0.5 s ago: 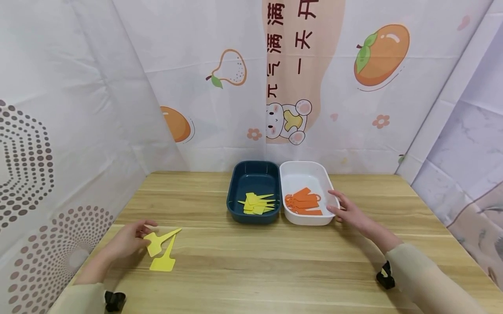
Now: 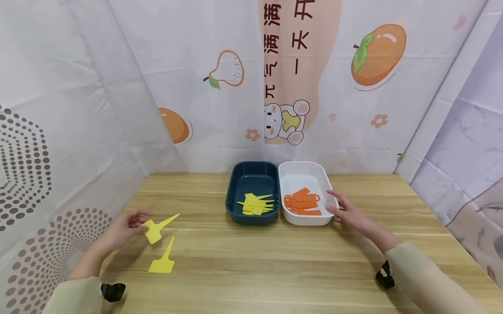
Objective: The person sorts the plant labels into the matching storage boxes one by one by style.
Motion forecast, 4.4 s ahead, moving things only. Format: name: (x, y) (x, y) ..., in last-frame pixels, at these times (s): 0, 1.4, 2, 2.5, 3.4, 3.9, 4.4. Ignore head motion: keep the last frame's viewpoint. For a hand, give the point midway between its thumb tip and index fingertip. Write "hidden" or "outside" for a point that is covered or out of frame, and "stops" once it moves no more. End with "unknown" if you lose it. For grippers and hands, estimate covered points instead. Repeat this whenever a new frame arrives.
yellow T-shaped plant label: (156, 229) (226, 186) (250, 190) (253, 198) hidden hidden hidden
left hand: (146, 224) (221, 180) (246, 185) (252, 193) (241, 185) (209, 196) (178, 223)

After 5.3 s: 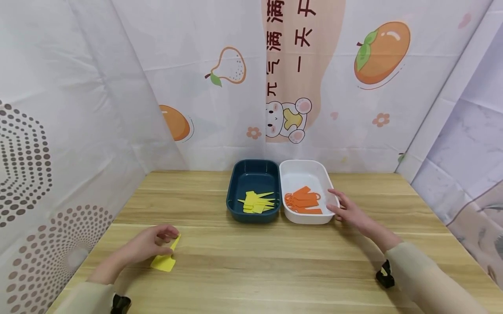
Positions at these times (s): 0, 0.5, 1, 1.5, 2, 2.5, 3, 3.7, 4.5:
yellow T-shaped plant label: (165, 260) (167, 260) (169, 258) (169, 256) (171, 254) (173, 249) (180, 230) (222, 190) (251, 186)
left hand: (172, 247) (163, 259) (169, 257) (166, 263) (168, 260) (169, 249) (175, 227) (216, 188) (247, 183)

